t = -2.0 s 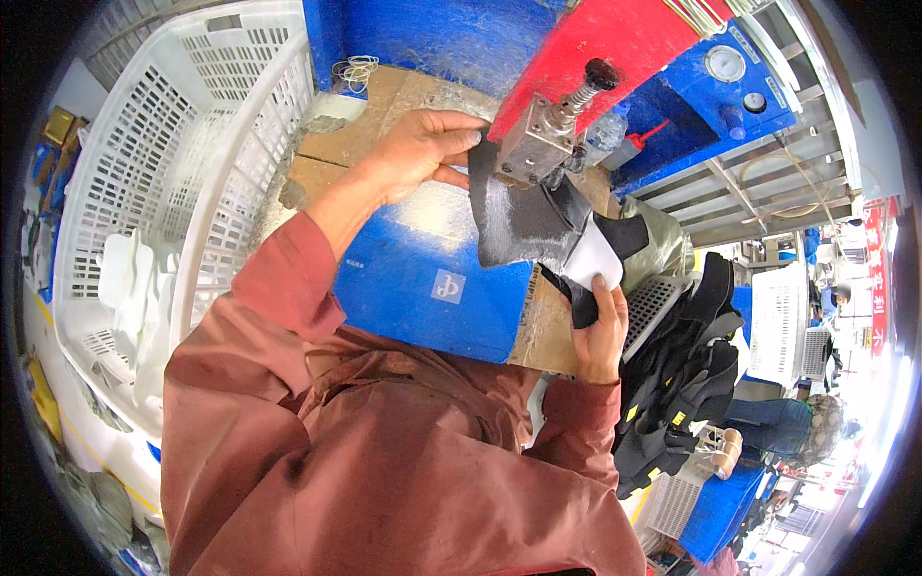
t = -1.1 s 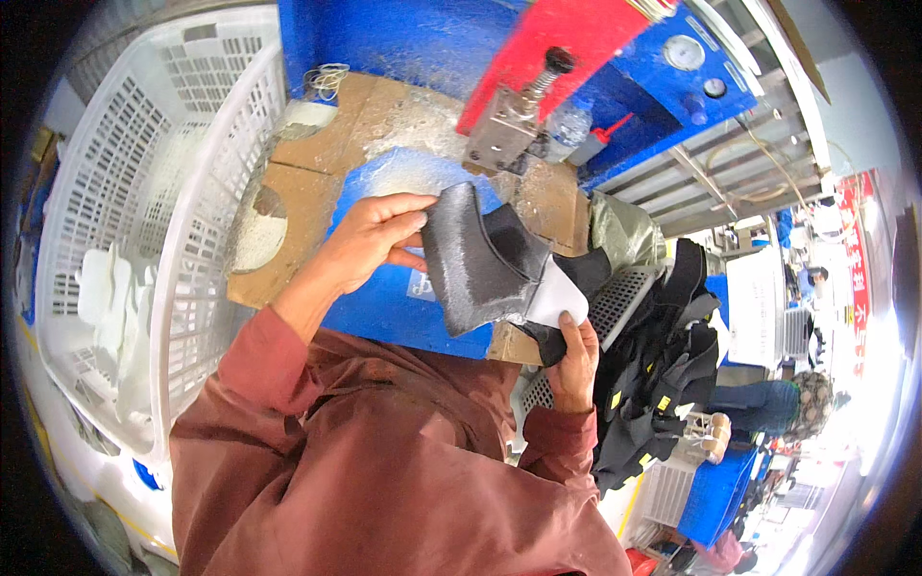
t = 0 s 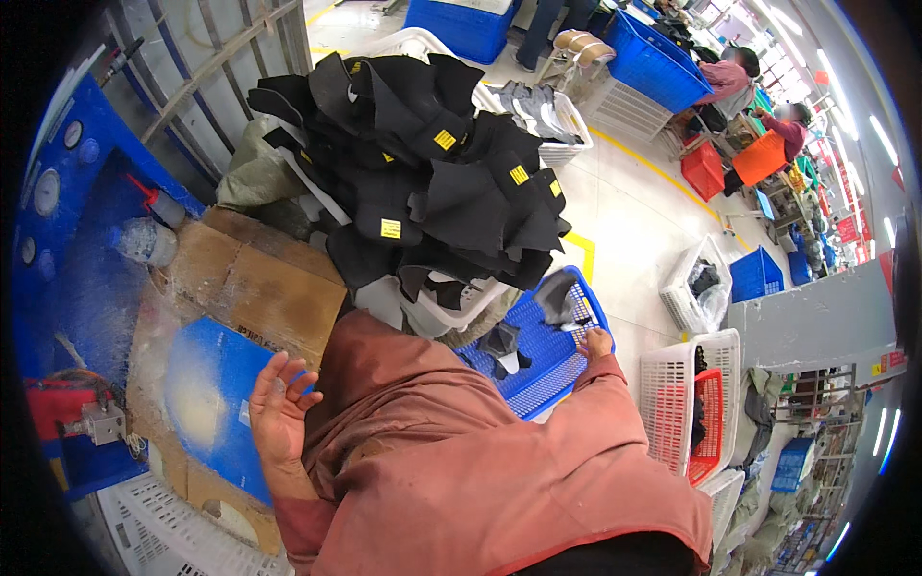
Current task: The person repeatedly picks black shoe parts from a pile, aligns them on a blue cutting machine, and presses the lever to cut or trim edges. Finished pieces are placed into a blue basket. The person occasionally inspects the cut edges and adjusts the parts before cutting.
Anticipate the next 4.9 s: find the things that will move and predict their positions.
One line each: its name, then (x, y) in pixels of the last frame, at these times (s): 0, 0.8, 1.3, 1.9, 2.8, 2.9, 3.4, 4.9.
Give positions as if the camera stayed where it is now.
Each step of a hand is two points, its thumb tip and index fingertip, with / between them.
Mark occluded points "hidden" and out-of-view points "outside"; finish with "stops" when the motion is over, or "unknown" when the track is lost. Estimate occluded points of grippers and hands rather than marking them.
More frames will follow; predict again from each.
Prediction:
black shoe upper with white patch: (468, 204) (481, 179) (328, 346) (249, 396) (216, 414) (218, 417) (217, 419) (198, 373)
left hand: (275, 382)/(280, 353) (291, 356)/(300, 332) (227, 388)/(271, 348) (231, 425)/(199, 396) (218, 478)/(195, 460) (217, 485)/(199, 466) (218, 494)/(195, 475) (193, 452)/(186, 434)
right hand: (588, 319)/(587, 321) (554, 180)/(553, 162) (352, 288)/(358, 283) (242, 414)/(216, 361) (173, 349)/(172, 355) (173, 359)/(175, 363) (152, 361)/(156, 361) (140, 300)/(144, 301)

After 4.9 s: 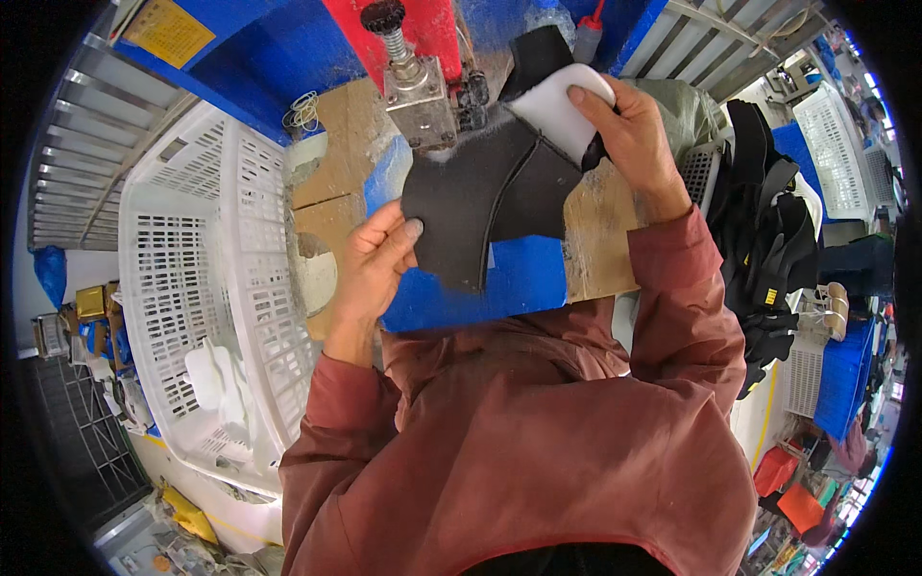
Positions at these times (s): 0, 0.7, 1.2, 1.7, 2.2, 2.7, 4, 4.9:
black shoe upper with white patch: (497, 180) (516, 99) (523, 99) (474, 170) (430, 204) (411, 168) (509, 133) (518, 144)
left hand: (416, 226)/(427, 204) (399, 129)/(419, 106) (386, 123)/(404, 102) (396, 227)/(388, 200) (317, 216)/(319, 208) (305, 150)/(305, 135) (363, 77)/(369, 66) (386, 94)/(395, 84)
right hand: (575, 92)/(564, 92) (587, 34)/(577, 33) (587, 43)/(575, 42) (543, 120)/(531, 116) (523, 170)/(508, 170) (510, 123)/(494, 121) (575, 120)/(559, 108) (596, 149)/(584, 135)

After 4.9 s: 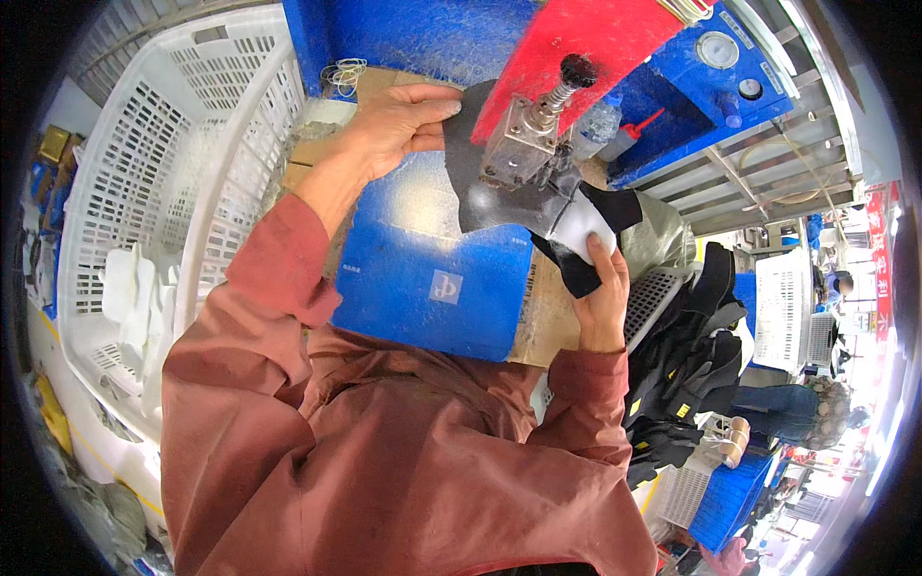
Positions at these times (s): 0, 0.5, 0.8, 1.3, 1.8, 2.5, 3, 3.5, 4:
black shoe upper with white patch: (526, 204) (531, 232) (530, 248) (521, 275) (601, 350) (525, 487) (525, 487) (525, 487) hidden
black shoe upper with white patch: hidden hidden hidden hidden hidden (616, 466) (614, 463) (656, 501) (576, 341)
left hand: (451, 104)/(460, 99) (458, 149)/(471, 139) (460, 181)/(475, 167) (450, 217)/(459, 189) (438, 276)/(457, 239) (529, 346)/(541, 332) (524, 345)/(538, 334) (555, 368)/(569, 356) (532, 357)/(541, 318)
right hand: (595, 239)/(590, 223) (596, 273)/(589, 257) (594, 295)/(587, 280) (594, 319)/(585, 305) (644, 425)/(642, 413) (586, 514)/(590, 514) (607, 468)/(624, 478) (655, 508)/(670, 503) (550, 366)/(558, 347)

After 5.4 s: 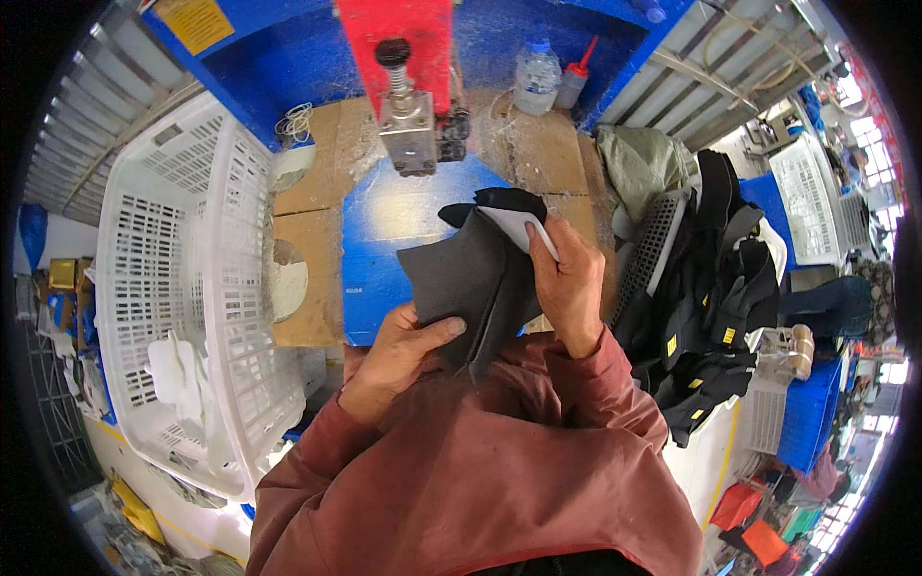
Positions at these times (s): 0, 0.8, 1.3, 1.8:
black shoe upper with white patch: (478, 276) (424, 254) (429, 245) (464, 223)
left hand: (451, 320)/(456, 294) (355, 270)/(364, 256) (348, 264)/(360, 248) (384, 246)/(393, 221)
right hand: (537, 228)/(542, 222) (470, 179)/(464, 171) (481, 155)/(475, 148) (524, 148)/(520, 144)

